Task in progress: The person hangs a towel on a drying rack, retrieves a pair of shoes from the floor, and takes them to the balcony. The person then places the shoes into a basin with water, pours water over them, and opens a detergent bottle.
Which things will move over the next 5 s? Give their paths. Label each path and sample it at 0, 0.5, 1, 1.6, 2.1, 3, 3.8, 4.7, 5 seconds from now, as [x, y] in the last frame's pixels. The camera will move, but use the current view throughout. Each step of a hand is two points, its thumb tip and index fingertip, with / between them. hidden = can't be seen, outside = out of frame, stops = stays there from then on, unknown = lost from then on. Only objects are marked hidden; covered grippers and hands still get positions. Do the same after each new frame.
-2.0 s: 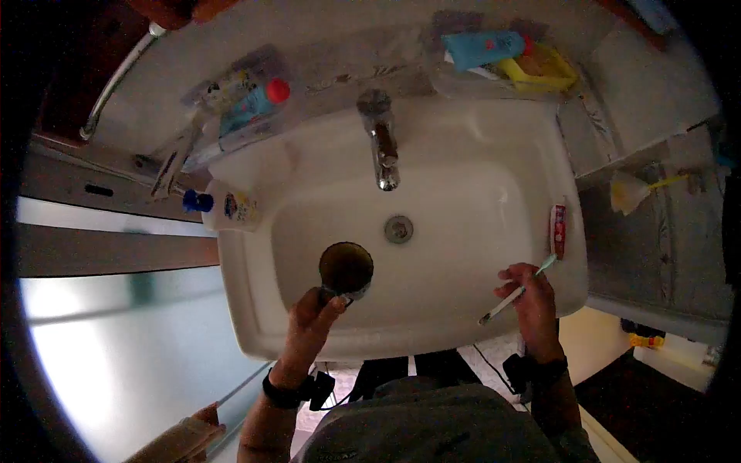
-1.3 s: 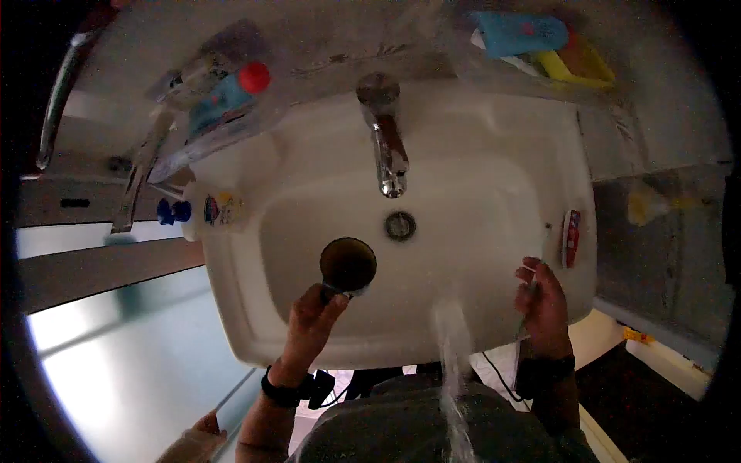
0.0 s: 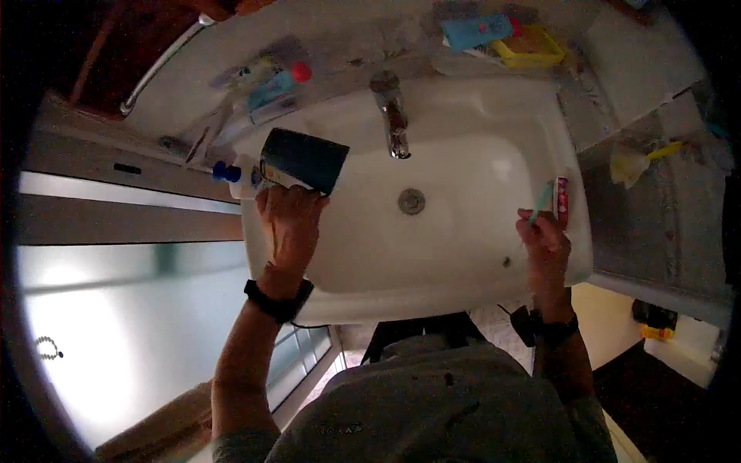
dark teal mug: [304, 161] [438, 219] [425, 221] [366, 225] [67, 210] hidden hidden hidden hidden
green and white toothbrush: [534, 216] [423, 198] [404, 202] [334, 198] hidden hidden hidden hidden hidden
red toothpaste tube: [562, 200] [562, 200] [552, 178] [358, 214] hidden hidden hidden hidden hidden
tan towel: [162, 426] [162, 426] [162, 426] [162, 426] [162, 426] [162, 426] [159, 440] outside [596, 401]
left hand: [319, 197]/[316, 193] [435, 250]/[429, 250] [418, 251]/[416, 254] [374, 257]/[375, 263] unknown
right hand: [519, 223]/[522, 213] [479, 208]/[485, 182] [549, 176]/[548, 175] [368, 225]/[379, 206] [463, 220]/[463, 204] [488, 262]/[485, 249] [455, 284]/[461, 277] [541, 440]/[566, 405] [641, 415]/[643, 397]

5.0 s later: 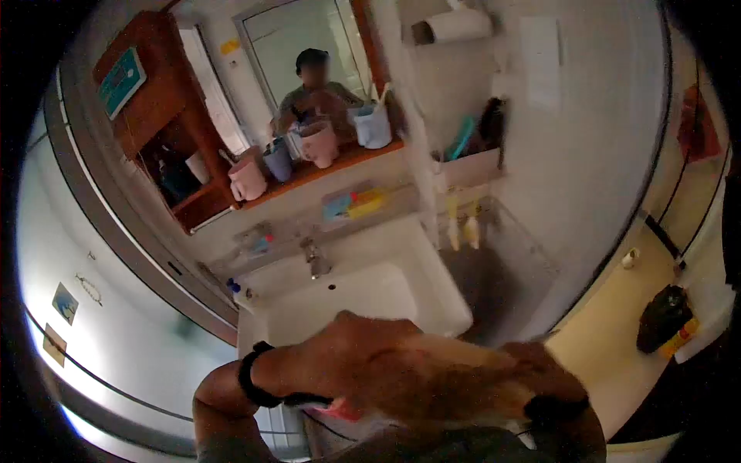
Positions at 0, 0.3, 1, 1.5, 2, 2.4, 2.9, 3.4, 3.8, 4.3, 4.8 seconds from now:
tan towel: [440, 380] [475, 361] hidden hidden [626, 372] [636, 339] [667, 291] [641, 291] [615, 192] [607, 190] [590, 167]
left hand: [416, 358]/[417, 352] [490, 321]/[487, 319] [550, 315]/[551, 317] [666, 308]/[663, 312] [697, 300]/[694, 306] [695, 265]/[693, 271] [684, 212]/[682, 216] [647, 203]/[643, 209] [647, 138]/[646, 139] [635, 129]/[636, 130] [620, 114]/[618, 116]
right hand: [507, 373]/[497, 357] [654, 356]/[641, 343] [670, 301]/[656, 294] unknown

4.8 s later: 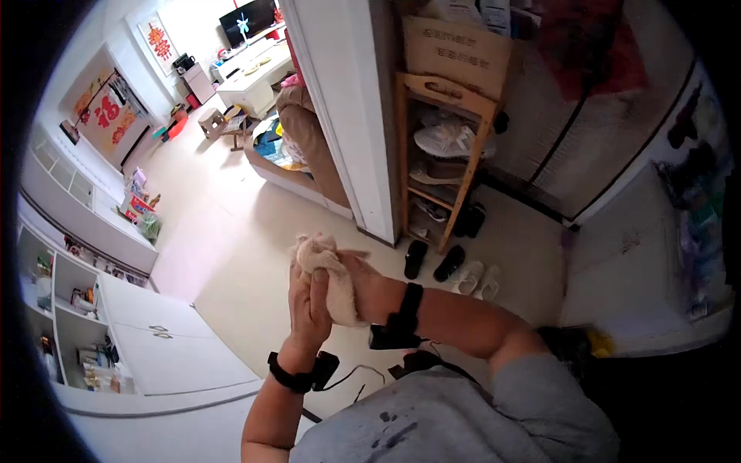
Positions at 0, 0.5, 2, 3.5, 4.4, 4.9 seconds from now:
tan towel: [331, 278] [279, 267] [141, 135] [156, 93] [156, 88] [154, 84]
left hand: [319, 267]/[323, 244] [253, 230]/[277, 236] [99, 146]/[110, 131] [114, 150]/[114, 151] [126, 144]/[126, 146] [132, 125]/[133, 126]
right hand: [321, 262]/[305, 257] [268, 271]/[258, 273] [139, 142]/[137, 137] [154, 101]/[155, 101] [154, 89]/[153, 91] [152, 86]/[152, 88]

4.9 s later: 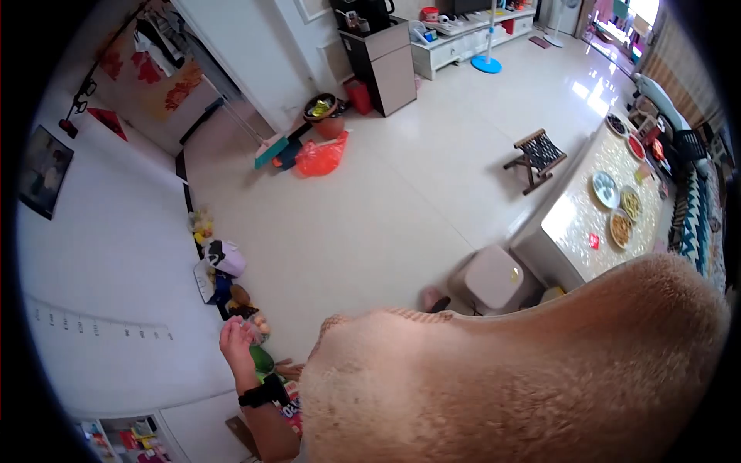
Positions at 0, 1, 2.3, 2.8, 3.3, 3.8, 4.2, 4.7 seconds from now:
tan towel: [509, 382] [374, 30] [357, 45] [384, 22] [464, 9] [518, 6] [524, 5] [582, 9]
left hand: [227, 325]/[229, 319] [239, 177]/[241, 180] [264, 105]/[267, 108] [299, 89]/[300, 92] [393, 58]/[392, 61] [440, 47]/[439, 50] [484, 33]/[483, 35] [517, 31]/[516, 32]
right hand: [490, 393]/[464, 382] [369, 26]/[372, 24] [360, 39]/[364, 40] [387, 18]/[393, 19] [476, 3]/[482, 5] [514, 5]/[520, 7] [548, 12]/[553, 15] [581, 8]/[583, 9]

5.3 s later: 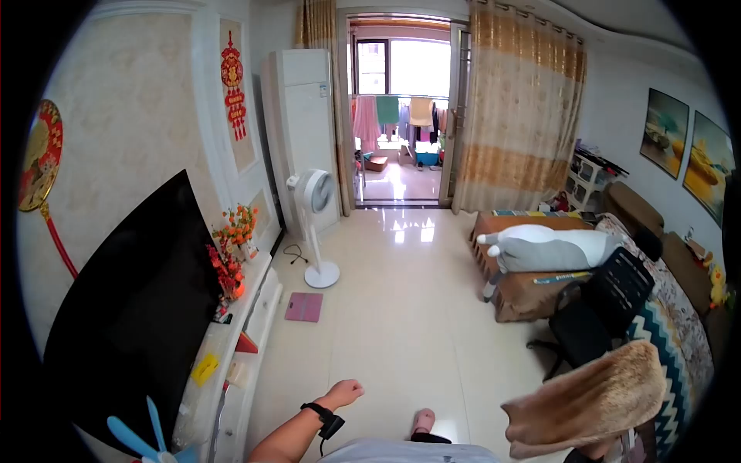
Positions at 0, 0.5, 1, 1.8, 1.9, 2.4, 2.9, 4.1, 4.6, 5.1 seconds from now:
tan towel: [591, 399] [548, 244] [480, 197] [429, 142] [425, 142] [411, 150] [412, 141] [451, 119] [458, 115] [443, 111]
left hand: [363, 388]/[359, 388] [315, 357]/[314, 362] [371, 234]/[369, 239] [381, 136]/[382, 136] [394, 133]/[395, 131] [404, 124]/[406, 124] [409, 115]/[410, 116] [438, 111]/[440, 111] [443, 102]/[444, 101] [438, 96]/[437, 94]
right hand: [584, 399]/[587, 388] [512, 220]/[513, 216] [476, 173]/[480, 174] [421, 124]/[421, 125] [418, 123]/[418, 123] [414, 131]/[414, 130] [420, 127]/[420, 128] [445, 106]/[445, 105] [455, 100]/[454, 98] [459, 100]/[460, 101]

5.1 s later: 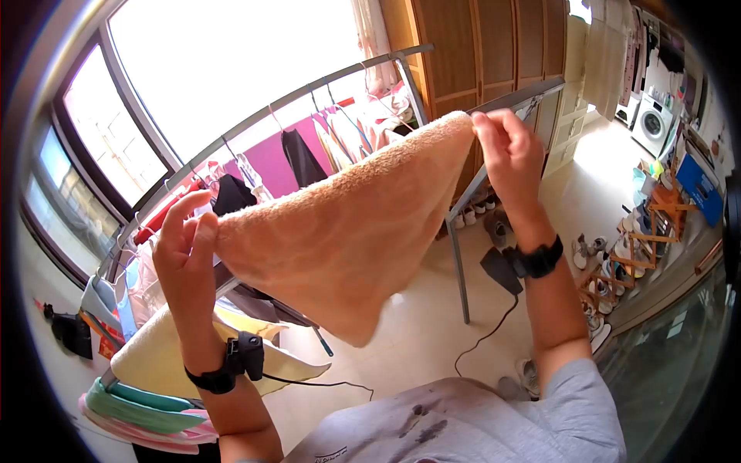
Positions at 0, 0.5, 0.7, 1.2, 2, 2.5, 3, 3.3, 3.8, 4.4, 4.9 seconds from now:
tan towel: [347, 226] [394, 231] [394, 220] [394, 220] hidden hidden hidden hidden hidden hidden hidden
gray sneaker: [496, 231] [496, 231] [496, 231] [496, 231] [496, 231] [496, 231] [496, 231] [495, 228] [504, 222] [549, 207] [574, 171]
gray sneaker: [510, 221] [510, 221] [510, 221] [510, 221] [510, 221] [510, 221] [510, 221] [510, 221] [511, 220] [543, 198] [565, 159]
left hand: [210, 212]/[205, 191] [197, 233]/[190, 219] [257, 306]/[242, 280] [460, 303]/[458, 303] [524, 249]/[519, 254] [522, 209]/[520, 212] [511, 223]/[509, 226] [505, 234]/[499, 236] [515, 222]/[513, 224] [544, 195]/[545, 201] [572, 162]/[573, 164]
right hand: [470, 121]/[475, 127] [473, 100]/[480, 99] [511, 158]/[525, 146] [590, 278]/[592, 273] [590, 288]/[589, 290] [581, 249]/[581, 249] [572, 245]/[573, 246] [570, 244]/[572, 246] [571, 239]/[573, 239] [574, 237]/[575, 240] [588, 234]/[587, 237]

